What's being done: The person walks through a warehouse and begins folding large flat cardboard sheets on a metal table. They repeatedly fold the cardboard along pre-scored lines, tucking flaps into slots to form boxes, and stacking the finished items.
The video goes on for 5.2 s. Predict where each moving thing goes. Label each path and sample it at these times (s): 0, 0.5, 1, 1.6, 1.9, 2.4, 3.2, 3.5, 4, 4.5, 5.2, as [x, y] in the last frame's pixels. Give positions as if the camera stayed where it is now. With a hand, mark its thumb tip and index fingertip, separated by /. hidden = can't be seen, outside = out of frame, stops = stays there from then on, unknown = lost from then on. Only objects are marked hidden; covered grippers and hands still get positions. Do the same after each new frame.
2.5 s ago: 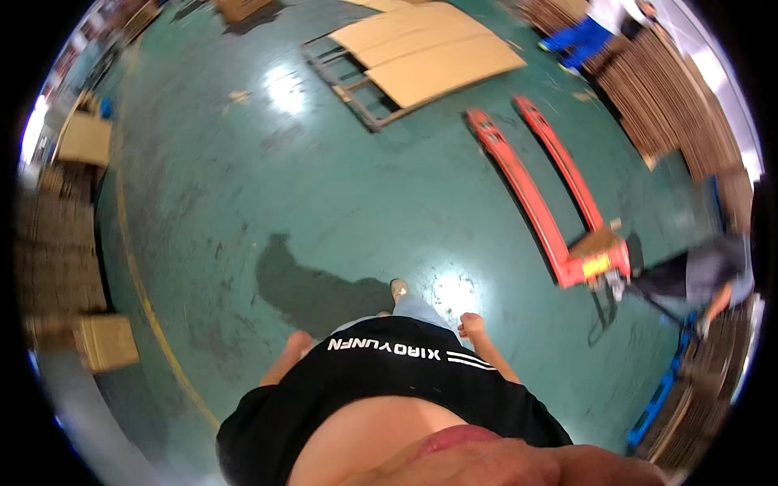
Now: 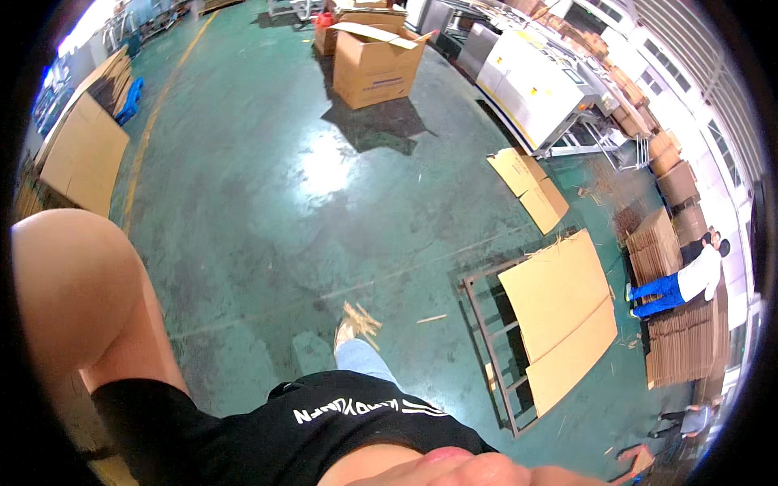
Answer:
right hand: [408, 402]/[412, 402] [427, 218]/[429, 216] [439, 248]/[435, 252] [488, 120]/[487, 121] [480, 120]/[480, 120] [481, 90]/[482, 89] [463, 60]/[462, 60] [447, 39]/[448, 38] [423, 20]/[423, 22] [407, 11]/[406, 12] [396, 3]/[397, 6]

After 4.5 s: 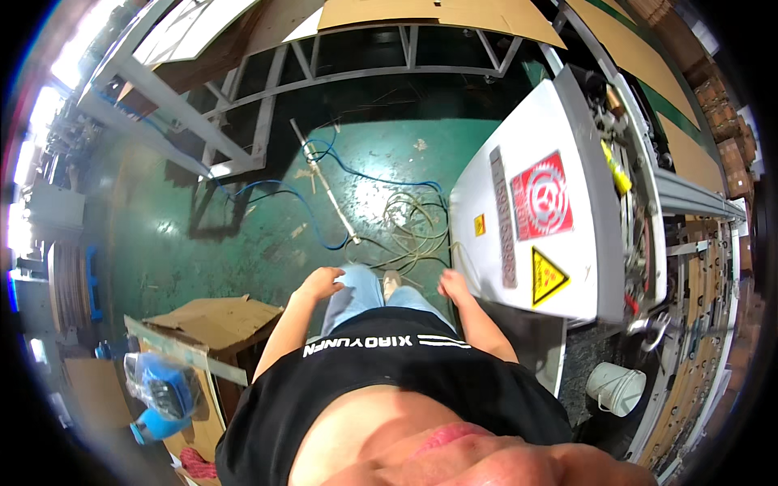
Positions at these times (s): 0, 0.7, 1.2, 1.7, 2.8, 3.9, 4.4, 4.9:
left hand: [337, 289]/[338, 276] [394, 93]/[399, 90] [426, 30]/[429, 18] [419, 31]/[421, 23] [419, 22]/[421, 16] [418, 21]/[421, 19] [427, 19]/[427, 16] [425, 23]/[425, 19]
right hand: [437, 281]/[435, 281] [436, 149]/[439, 152] [485, 105]/[486, 104] [543, 53]/[544, 60] [437, 19]/[439, 10] [440, 22]/[441, 14] [444, 23]/[443, 11] [486, 26]/[496, 21]

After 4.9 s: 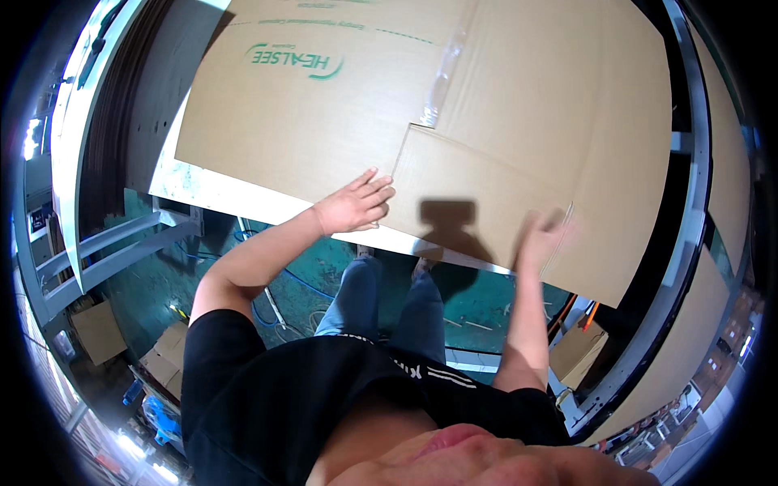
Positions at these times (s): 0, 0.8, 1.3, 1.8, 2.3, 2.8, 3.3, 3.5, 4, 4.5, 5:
HEALSEE printed cardboard box blank: [444, 85] [464, 154] [397, 142] [391, 120] [413, 67] [407, 87] [405, 69] [421, 55] [516, 70] [536, 49] [620, 165]
HEALSEE printed cardboard box blank: [687, 334] [687, 334] [687, 334] [687, 334] [687, 334] [687, 334] [687, 334] [687, 334] [687, 334] [717, 326] hidden
left hand: [375, 223]/[382, 207] [378, 226]/[384, 209] [381, 225]/[384, 209] [380, 227]/[384, 205] [375, 226]/[392, 193] [378, 230]/[393, 196] [375, 225]/[390, 189] [378, 223]/[393, 188] [369, 217]/[386, 186] [408, 219]/[396, 203] [536, 217]/[533, 200]
right hand: [535, 223]/[566, 221] [592, 323]/[626, 320] [427, 243]/[416, 219] [413, 226]/[404, 204] [405, 218]/[398, 198] [399, 221]/[397, 201] [416, 236]/[402, 210] [465, 242]/[467, 218] [589, 308]/[605, 301] [634, 370]/[626, 376] [676, 365]/[676, 357]

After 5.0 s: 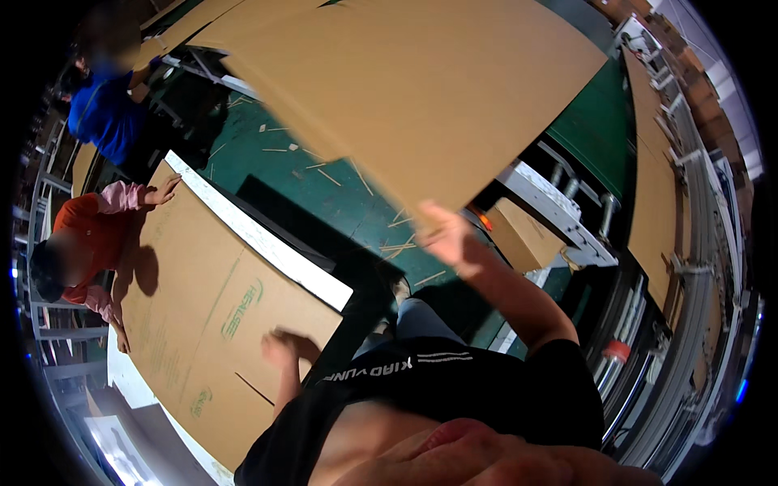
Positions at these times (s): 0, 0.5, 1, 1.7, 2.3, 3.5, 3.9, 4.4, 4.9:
HEALSEE printed cardboard box blank: [419, 79] [444, 50] [420, 94] [251, 302] [233, 321] [248, 291] [240, 317] [250, 306] [236, 327]
left hand: [282, 334]/[272, 333] [422, 202]/[416, 205] [362, 215]/[353, 208] [257, 485]/[248, 474] [321, 411]/[309, 400] [327, 398]/[330, 396] [325, 410]/[321, 409] [318, 412]/[314, 408] [319, 412]/[312, 405]
right hand: [428, 199]/[416, 199] [660, 67]/[629, 38] [522, 147]/[507, 146] [375, 378]/[365, 373] [300, 370]/[288, 356] [311, 355]/[305, 338] [312, 365]/[302, 349] [438, 207]/[442, 208] [415, 270]/[422, 246]

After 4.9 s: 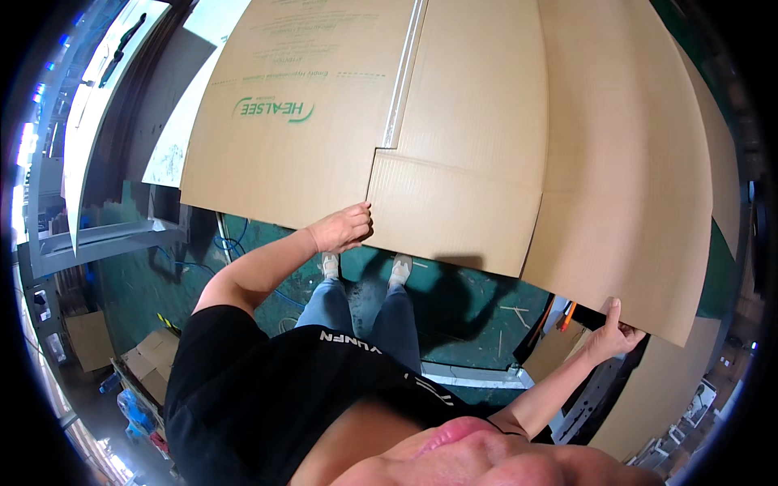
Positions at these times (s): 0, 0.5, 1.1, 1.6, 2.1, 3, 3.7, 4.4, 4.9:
HEALSEE printed cardboard box blank: [407, 97] [346, 126] [359, 134] [359, 96] [362, 89] [396, 81] [395, 74] [394, 88] [383, 108]
left hand: [360, 245]/[370, 234] [358, 241]/[361, 236] [361, 243]/[366, 233] [355, 244]/[363, 231] [380, 252]/[383, 245] [401, 266]/[403, 265] [397, 254]/[407, 239] [389, 266]/[392, 264] [368, 243]/[373, 238]
right hand: [620, 302]/[641, 300] [406, 260]/[409, 234] [368, 233]/[358, 211] [375, 255]/[374, 239] [429, 225]/[455, 222] [444, 209]/[468, 201] [428, 211]/[454, 204] [439, 204]/[465, 197] [404, 208]/[431, 197]

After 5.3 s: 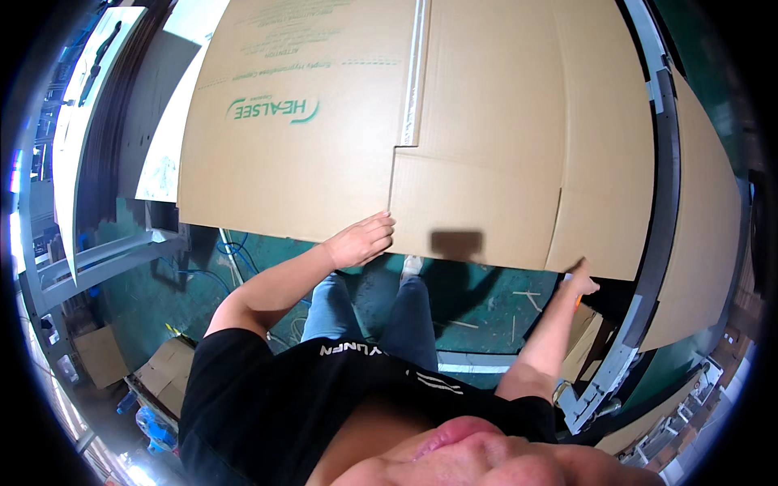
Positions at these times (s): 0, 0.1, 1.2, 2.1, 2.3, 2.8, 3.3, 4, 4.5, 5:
HEALSEE printed cardboard box blank: [419, 97] [422, 94] [391, 129] [400, 101] [396, 88] [400, 74] [394, 70] [398, 85] [403, 110] [401, 93]
left hand: [384, 250]/[391, 241] [385, 250]/[392, 243] [387, 254]/[387, 244] [389, 258]/[395, 217] [386, 256]/[395, 216] [386, 256]/[394, 215] [389, 257]/[394, 213] [388, 256]/[393, 215] [398, 263]/[399, 222] [397, 259]/[408, 215]
right hand: [583, 258]/[588, 266] [604, 266]/[602, 261] [413, 247]/[402, 223] [415, 263]/[406, 234] [529, 222]/[555, 208] [533, 222]/[558, 211] [535, 219]/[550, 209] [392, 205]/[388, 196] [400, 213]/[405, 208] [551, 202]/[573, 191]

